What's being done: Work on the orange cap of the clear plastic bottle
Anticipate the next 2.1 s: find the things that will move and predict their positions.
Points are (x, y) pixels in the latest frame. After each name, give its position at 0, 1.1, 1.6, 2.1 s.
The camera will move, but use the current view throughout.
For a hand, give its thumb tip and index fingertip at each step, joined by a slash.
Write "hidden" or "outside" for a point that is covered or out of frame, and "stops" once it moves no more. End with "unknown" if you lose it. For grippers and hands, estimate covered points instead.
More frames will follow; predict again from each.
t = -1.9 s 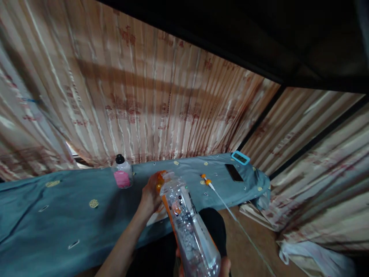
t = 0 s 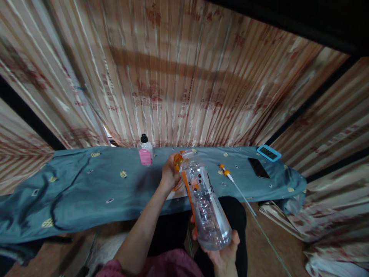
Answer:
right hand: (236, 232)/(210, 208) (240, 232)/(210, 203) (242, 234)/(211, 209) (243, 236)/(208, 209)

